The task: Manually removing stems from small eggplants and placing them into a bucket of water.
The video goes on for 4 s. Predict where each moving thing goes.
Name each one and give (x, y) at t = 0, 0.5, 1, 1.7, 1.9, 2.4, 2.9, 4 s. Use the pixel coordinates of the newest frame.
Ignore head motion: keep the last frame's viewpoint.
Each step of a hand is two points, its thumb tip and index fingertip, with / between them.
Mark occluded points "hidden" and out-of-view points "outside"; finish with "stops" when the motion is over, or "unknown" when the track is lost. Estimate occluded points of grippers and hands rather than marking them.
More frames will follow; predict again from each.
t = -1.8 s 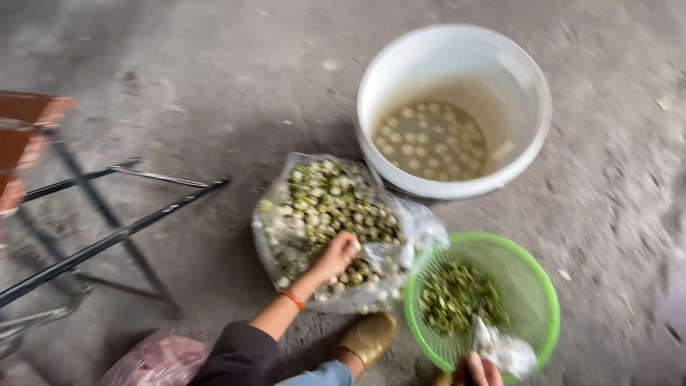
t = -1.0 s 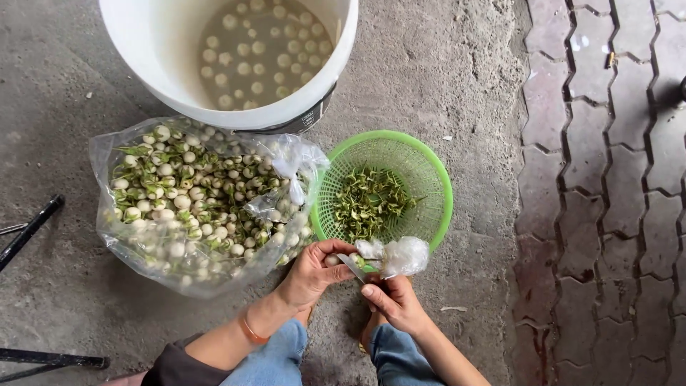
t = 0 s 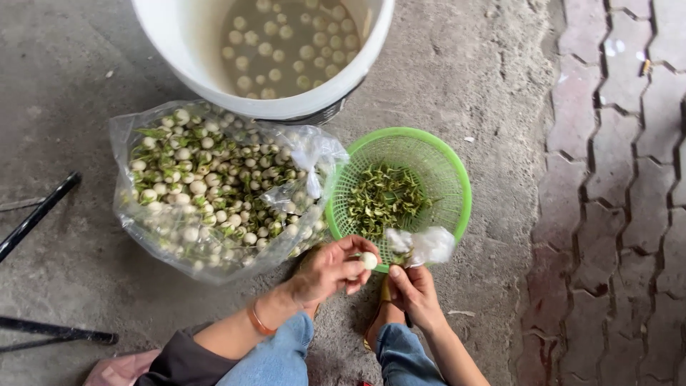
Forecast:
small knife with dark handle: (391, 263) (399, 258) (380, 264) (365, 275) (372, 274) (380, 280) (375, 272) (389, 246)
handful of small white eggplants: hidden hidden (286, 212) (348, 266) (351, 269) (355, 262) (355, 257) hidden
left hand: (365, 267)/(376, 258) (272, 206)/(266, 194) (284, 203)/(291, 204) (362, 276)/(366, 260) (374, 279)/(373, 270) (368, 276)/(370, 255) (358, 261)/(365, 249) (249, 188)/(246, 178)
right hand: (391, 269)/(393, 274) (396, 261)/(396, 286) (379, 275)/(370, 256) (374, 290)/(370, 276) (378, 286)/(383, 285) (385, 290)/(389, 301) (380, 281)/(370, 269) (386, 252)/(386, 276)

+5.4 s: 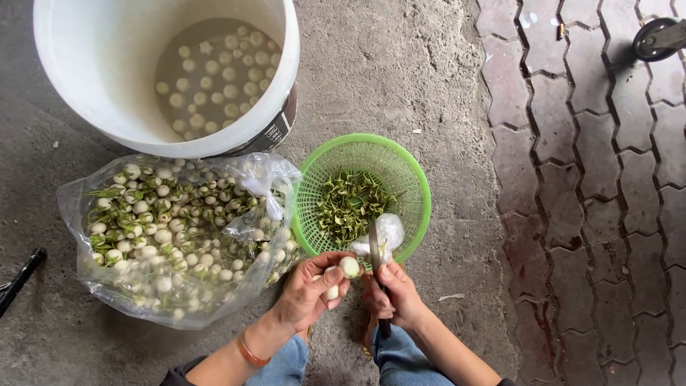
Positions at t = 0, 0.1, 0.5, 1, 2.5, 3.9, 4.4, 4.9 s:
small knife with dark handle: (376, 263) (367, 271) (366, 266) (374, 254) (339, 283) (365, 261) (356, 247) (363, 258)
handful of small white eggplants: hidden hidden hidden (219, 242) (317, 284) (270, 249) hidden hidden
left hand: (340, 275)/(351, 259) (336, 267)/(347, 252) (327, 270)/(338, 257) (233, 235)/(231, 232) (334, 289)/(339, 268) (283, 261)/(273, 241) unknown
right hand: (377, 273)/(366, 270) (364, 285)/(353, 281) (364, 269)/(370, 289) (373, 261)/(377, 292) (348, 298)/(347, 293) (364, 267)/(373, 298) (358, 255)/(367, 286) (365, 264)/(358, 236)

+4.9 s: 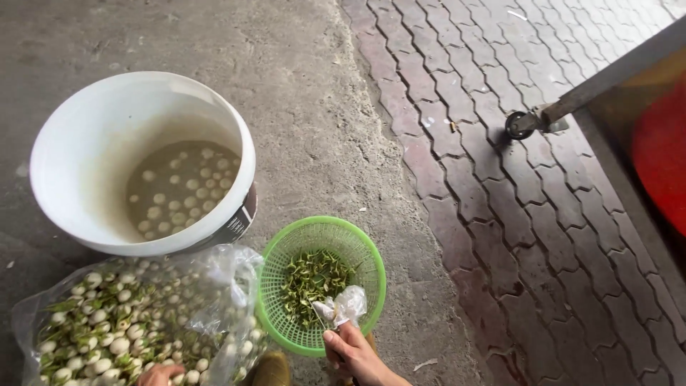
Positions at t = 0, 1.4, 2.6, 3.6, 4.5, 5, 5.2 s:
small knife with dark handle: (325, 327) (311, 359) (331, 320) (312, 328) (319, 350) (310, 364) (309, 368)
handful of small white eggplants: hidden hidden hidden hidden (302, 343) (287, 350) (292, 351)
left hand: (181, 382)/(189, 370) (302, 356)/(302, 330) (222, 323)/(225, 319) (212, 333)/(201, 335) (307, 351)/(308, 328) (302, 362)/(303, 339) (309, 363)/(310, 343)
right hand: (326, 331)/(319, 307) (322, 371)/(319, 360) (331, 324)/(338, 346) (310, 332)/(324, 359) (319, 365)/outside (318, 375)/(307, 356) (322, 379)/(321, 365)

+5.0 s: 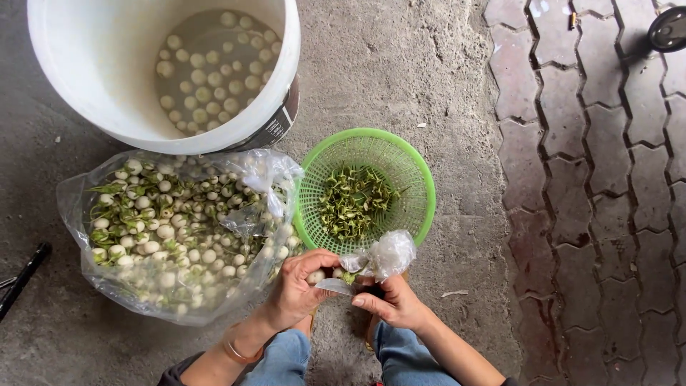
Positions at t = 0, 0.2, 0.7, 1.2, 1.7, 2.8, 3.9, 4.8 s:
small knife with dark handle: (346, 288) (344, 289) (371, 263) (365, 266) (364, 262) (346, 296) (356, 287) (363, 277)
left hand: (340, 292)/(343, 266) (347, 294)/(350, 273) (343, 283)/(350, 260) (310, 275)/(317, 263) (240, 242)/(232, 235) (331, 296)/(340, 280) (343, 292)/(342, 271) (331, 288)/(337, 262)
right hand: (354, 301)/(344, 280) (356, 302)/(357, 288) (371, 273)/(381, 289) (367, 275)/(377, 299) (363, 269)/(377, 299) (355, 308)/(355, 297) (363, 298)/(366, 309) (366, 286)/(375, 310)

